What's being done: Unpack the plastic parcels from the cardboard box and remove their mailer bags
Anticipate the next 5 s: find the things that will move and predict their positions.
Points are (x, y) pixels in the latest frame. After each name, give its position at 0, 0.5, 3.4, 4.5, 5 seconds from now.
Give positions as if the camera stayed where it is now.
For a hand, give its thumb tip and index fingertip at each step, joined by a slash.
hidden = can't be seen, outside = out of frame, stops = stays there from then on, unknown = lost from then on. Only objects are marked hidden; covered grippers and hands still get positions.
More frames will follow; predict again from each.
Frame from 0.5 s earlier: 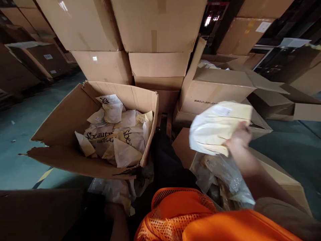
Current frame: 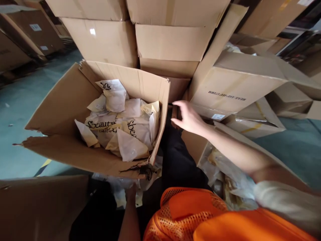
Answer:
white and cream Sbeauty parcel: hidden hidden hidden (112, 216) (109, 176)
right hand: (171, 120)/(171, 106) (139, 117)/(139, 118) unknown

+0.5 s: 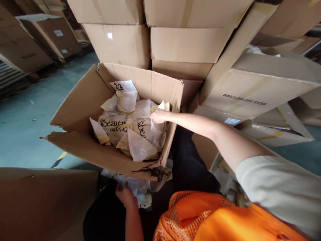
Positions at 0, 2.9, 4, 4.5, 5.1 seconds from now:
white and cream Sbeauty parcel: hidden hidden (133, 216) (126, 175) (130, 178)

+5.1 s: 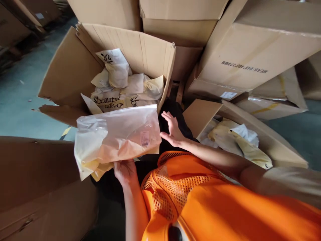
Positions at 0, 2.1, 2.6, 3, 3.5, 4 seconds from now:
puffy plastic parcel with barcode sticker: hidden hidden hidden (119, 147) (113, 167) (106, 179)

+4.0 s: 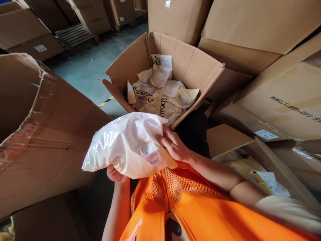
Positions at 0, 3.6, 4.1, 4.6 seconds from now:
cream parcel with black lettering: (154, 107) (151, 107) (149, 108) (156, 91)
left hand: (110, 162)/(114, 154) (130, 135)/(125, 135) (134, 135)/(132, 136) (129, 134)/(127, 135)
right hand: (156, 136)/(154, 135) (150, 107)/(152, 94) (149, 109)/(151, 105) (164, 89)/(164, 91)

